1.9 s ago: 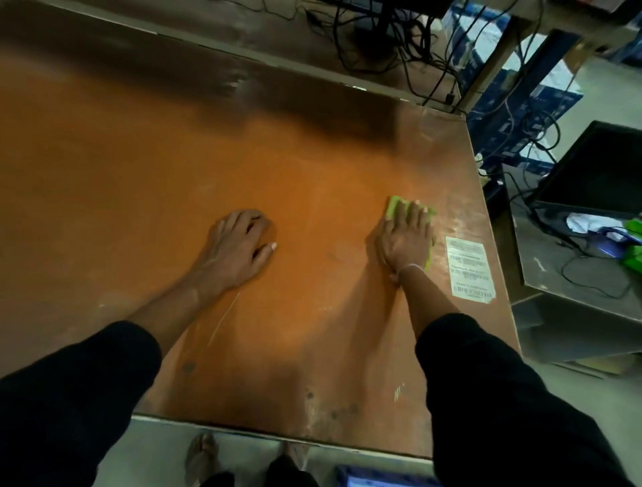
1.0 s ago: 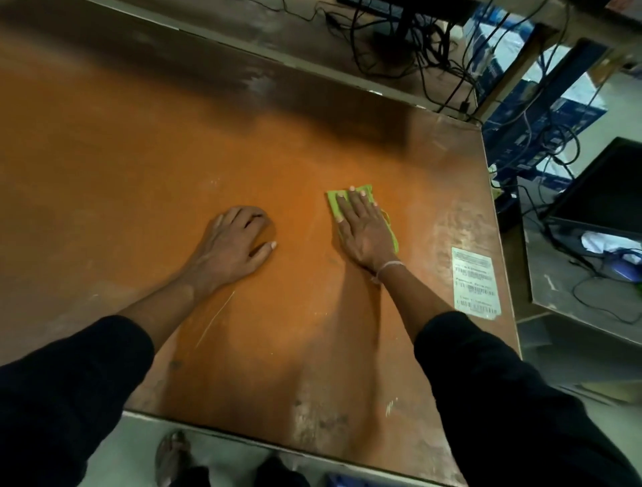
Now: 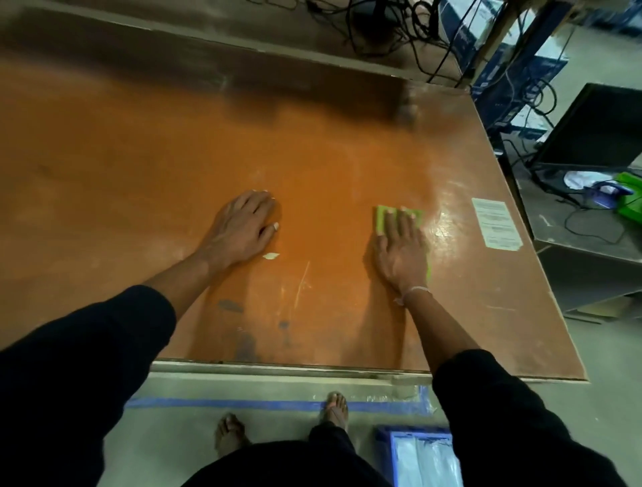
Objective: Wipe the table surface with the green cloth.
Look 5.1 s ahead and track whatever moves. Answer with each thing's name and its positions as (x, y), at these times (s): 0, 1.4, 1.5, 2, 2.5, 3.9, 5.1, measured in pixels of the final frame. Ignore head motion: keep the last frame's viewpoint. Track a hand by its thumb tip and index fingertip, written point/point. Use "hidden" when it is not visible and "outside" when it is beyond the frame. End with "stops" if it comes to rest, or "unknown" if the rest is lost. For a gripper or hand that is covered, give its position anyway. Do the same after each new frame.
green cloth: (401, 241) (371, 289) (365, 281) (363, 249) (355, 228) (292, 153) (254, 235)
left hand: (273, 224)/(269, 202) (243, 220)/(240, 197) (229, 218)/(227, 194) (218, 214)/(215, 197) (219, 212)/(216, 196) (220, 210)/(217, 194) (203, 207)/(205, 189)
right hand: (382, 234)/(393, 212) (348, 277)/(366, 252) (339, 265)/(364, 244) (342, 236)/(364, 218) (333, 215)/(353, 197) (274, 152)/(276, 134) (232, 235)/(243, 209)

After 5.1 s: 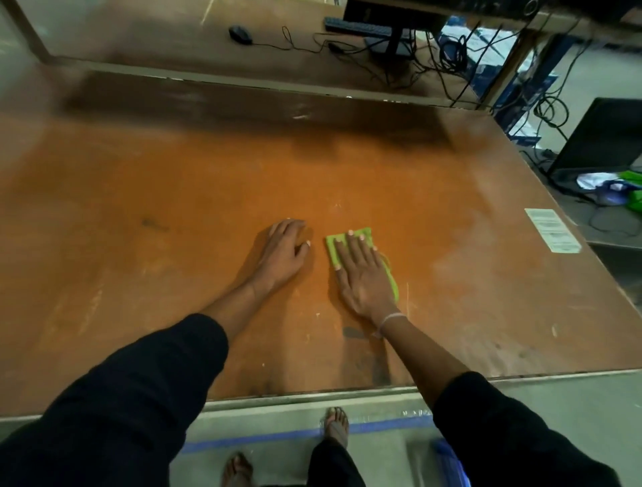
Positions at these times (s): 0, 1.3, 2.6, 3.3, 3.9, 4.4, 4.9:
green cloth: (359, 264) (346, 307) (341, 214) (276, 188) (288, 167) (302, 173) (302, 206)
left hand: (306, 242)/(302, 226) (231, 249)/(228, 232) (227, 243)/(222, 229) (201, 216)/(193, 206) (203, 216)/(196, 204) (201, 215)/(195, 204) (194, 215)/(193, 206)
right hand: (341, 266)/(343, 240) (321, 299)/(338, 272) (320, 206)/(334, 190) (259, 193)/(255, 174) (271, 167)/(271, 150) (282, 167)/(291, 152) (279, 198)/(295, 183)

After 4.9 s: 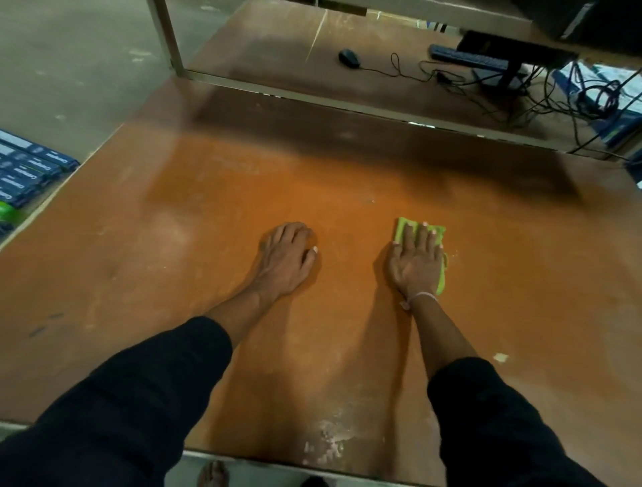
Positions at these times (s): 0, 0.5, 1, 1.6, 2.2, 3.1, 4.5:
green cloth: (420, 253) (379, 283) (344, 321) (259, 385) (274, 353) (310, 267) (325, 184)
left hand: (312, 248)/(309, 236) (258, 253)/(257, 236) (243, 263)/(244, 247) (242, 265)/(242, 248) (189, 248)/(190, 230) (182, 247)/(183, 232) (189, 243)/(190, 229)
right hand: (399, 242)/(413, 226) (354, 272)/(371, 251) (317, 312)/(338, 284) (230, 395)/(241, 349) (247, 351)/(265, 313) (290, 260)/(301, 235) (306, 177)/(317, 162)

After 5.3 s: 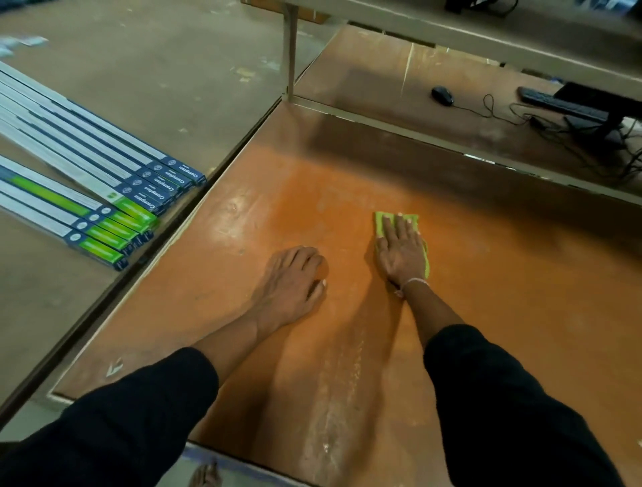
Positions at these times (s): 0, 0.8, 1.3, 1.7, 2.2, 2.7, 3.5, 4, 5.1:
green cloth: (401, 244) (363, 269) (371, 306) (322, 342) (299, 378) (239, 363) (122, 366) (257, 277) (236, 191)
left hand: (323, 280)/(318, 261) (235, 257)/(236, 241) (234, 257)/(234, 242) (234, 257)/(235, 243) (229, 261)/(232, 245) (181, 252)/(182, 236) (156, 241)/(171, 236) (159, 239)/(170, 234) (185, 242)/(190, 227)
right hand: (382, 237)/(389, 218) (342, 261)/(354, 240) (347, 291)/(367, 270) (298, 334)/(318, 302) (271, 365)/(301, 332) (208, 359)/(233, 319) (106, 389)/(89, 355) (238, 276)/(245, 249) (215, 192)/(217, 173)

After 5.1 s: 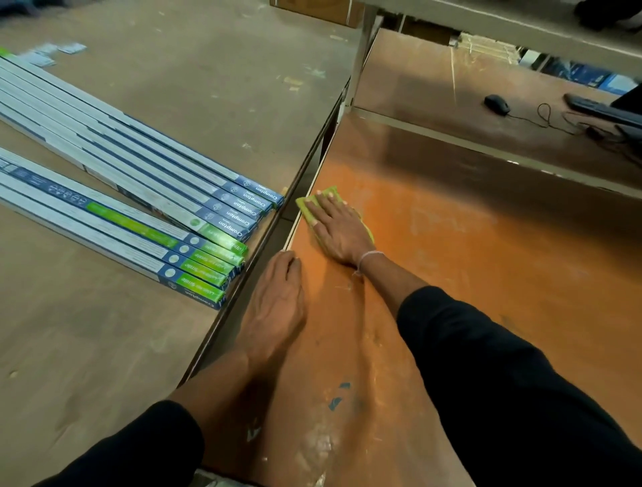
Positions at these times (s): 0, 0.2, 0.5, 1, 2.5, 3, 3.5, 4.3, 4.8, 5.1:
green cloth: (333, 218) (373, 204) (367, 206) (403, 258) (450, 431) (441, 421) (444, 420) (324, 342) (296, 356) (294, 360)
left hand: (299, 279)/(295, 260) (294, 281)/(292, 255) (296, 278)/(293, 261) (297, 279)/(293, 261) (383, 349)/(387, 328) (426, 408)/(413, 384) (461, 407)/(456, 394) (306, 365)/(302, 336) (265, 335)/(264, 334) (266, 342)/(268, 334)
right hand: (314, 219)/(310, 197) (356, 196)/(365, 182) (351, 203)/(351, 184) (387, 258)/(387, 235) (490, 440)/(482, 398) (500, 477)/(516, 450) (493, 445)/(489, 428) (346, 358)/(356, 338) (335, 368)/(311, 365) (311, 375)/(304, 366)

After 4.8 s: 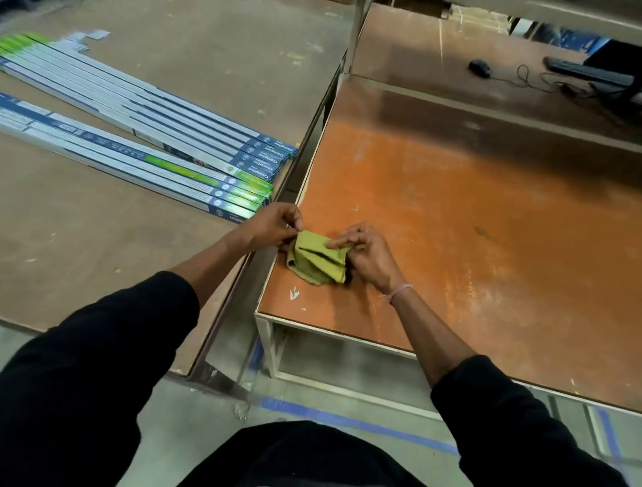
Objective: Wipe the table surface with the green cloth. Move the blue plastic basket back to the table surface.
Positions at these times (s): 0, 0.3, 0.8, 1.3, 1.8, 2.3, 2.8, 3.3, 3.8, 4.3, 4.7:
green cloth: (319, 258) (318, 259) (317, 260) (321, 260) (306, 252) (306, 252) hidden hidden hidden hidden hidden
left hand: (298, 233)/(298, 232) (300, 233)/(301, 231) (304, 258)/(307, 239) (311, 253)/(318, 231) (384, 275)/(383, 236) (623, 378)/(624, 336) outside outside outside outside outside
right hand: (350, 252)/(333, 248) (334, 250)/(327, 252) (318, 273)/(330, 252) (340, 260)/(348, 245) (426, 286)/(450, 254) outside outside outside outside outside outside

